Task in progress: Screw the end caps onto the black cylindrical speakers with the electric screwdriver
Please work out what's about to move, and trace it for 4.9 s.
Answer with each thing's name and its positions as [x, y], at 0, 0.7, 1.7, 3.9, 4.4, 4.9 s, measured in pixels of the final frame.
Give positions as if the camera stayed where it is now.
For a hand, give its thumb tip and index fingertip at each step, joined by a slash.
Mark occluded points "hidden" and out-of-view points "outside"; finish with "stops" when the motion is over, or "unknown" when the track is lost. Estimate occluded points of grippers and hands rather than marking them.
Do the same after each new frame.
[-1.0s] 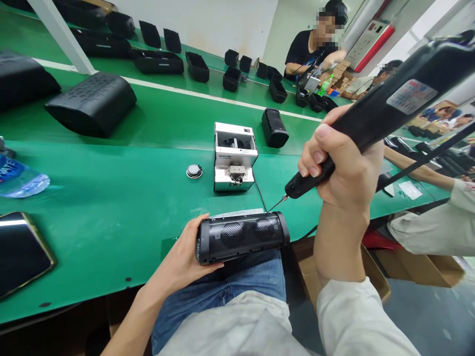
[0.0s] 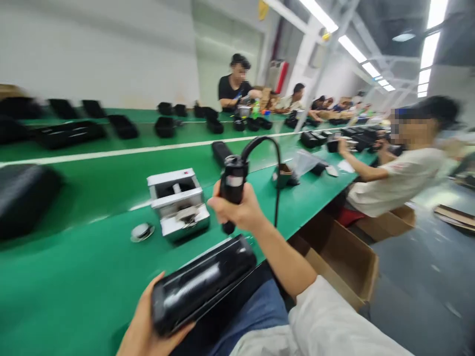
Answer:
black electric screwdriver: [233, 193] [177, 150] [184, 143] hidden hidden [236, 196]
black cylindrical speaker: [204, 284] [215, 281] [214, 282] [214, 281] [182, 297] [211, 281]
left hand: [190, 309]/[168, 271] [190, 326]/[166, 280] [191, 326]/[167, 280] [197, 327]/[167, 281] [205, 344]/[185, 273] [200, 330]/[165, 277]
right hand: [195, 208]/[214, 202] [126, 146]/[162, 158] [141, 144]/[168, 157] unknown

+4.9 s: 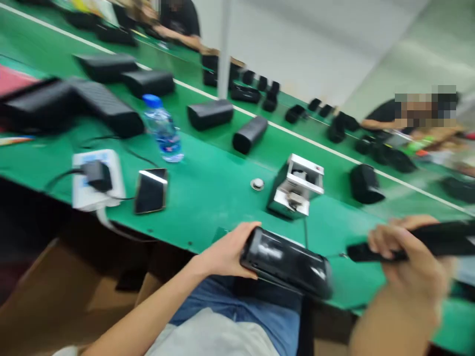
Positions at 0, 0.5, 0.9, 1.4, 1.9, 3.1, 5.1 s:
black electric screwdriver: [419, 243] [426, 178] [416, 163] [391, 166] outside outside hidden
left hand: [257, 281]/[263, 224] [253, 272]/[264, 223] [253, 274]/[264, 224] [253, 274]/[264, 223] [256, 281]/[262, 221] [252, 275]/[261, 219] [259, 278]/[266, 222]
right hand: [413, 222]/[418, 238] [383, 156]/[390, 168] [367, 145]/[371, 161] [361, 148]/[366, 162] unknown

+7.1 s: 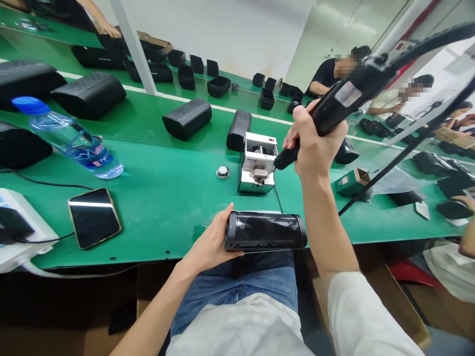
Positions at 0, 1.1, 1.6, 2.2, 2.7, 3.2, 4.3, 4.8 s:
black electric screwdriver: [330, 111] [354, 252] [321, 256] [303, 236] [331, 211] [312, 110] [388, 269] [343, 239]
right hand: [292, 101]/[294, 123] [363, 244]/[392, 220] [368, 223]/[345, 238] [276, 248]/[293, 241] [321, 225]/[324, 193] [281, 102]/[284, 121] [389, 242]/[429, 249] [324, 239]/[342, 236]

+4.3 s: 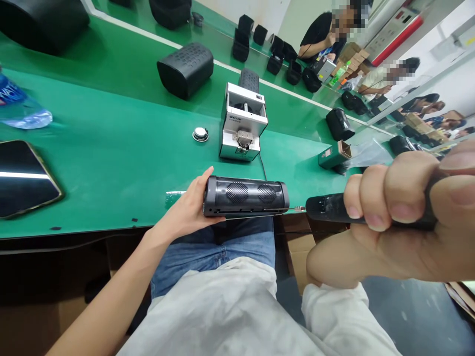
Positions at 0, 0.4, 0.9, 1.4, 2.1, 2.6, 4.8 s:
black electric screwdriver: [401, 206] [341, 184] hidden hidden [317, 36] [329, 20] [445, 100]
right hand: [417, 168]/[460, 175] [318, 187]/[340, 181] unknown

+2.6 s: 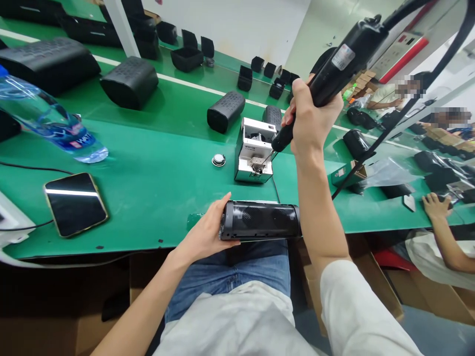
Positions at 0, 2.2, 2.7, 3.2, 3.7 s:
black electric screwdriver: [330, 81] [450, 140] [345, 93] [323, 89] outside
right hand: [301, 61]/[301, 92] outside/[440, 109] [317, 76]/[316, 101] [292, 77]/[295, 102] outside

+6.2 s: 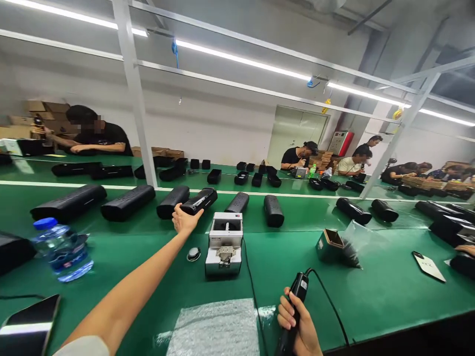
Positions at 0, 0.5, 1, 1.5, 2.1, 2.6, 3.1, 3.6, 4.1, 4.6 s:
black electric screwdriver: [292, 314] [295, 298] [295, 290] [290, 308] outside [378, 345] [245, 207] [238, 202] stops
black cylindrical speaker: [199, 202] [217, 198] [219, 204] stops
black cylindrical speaker: [237, 205] [237, 205] [242, 207] [243, 179] [227, 295] [239, 321] [242, 347] outside stops
left hand: [202, 207]/[182, 205] [221, 198]/[215, 192] [265, 198]/[250, 207] [262, 196]/[243, 188] [195, 349]/[214, 291] outside/[213, 325] outside/[195, 304] outside/[192, 294] stops
right hand: [290, 294]/[285, 295] [289, 296]/[283, 300] [291, 294]/[283, 296] [287, 286]/[278, 286] outside [380, 303]/[407, 316] [223, 207]/[228, 214] [221, 200]/[228, 207] [219, 200]/[227, 208] [218, 196]/[229, 204]

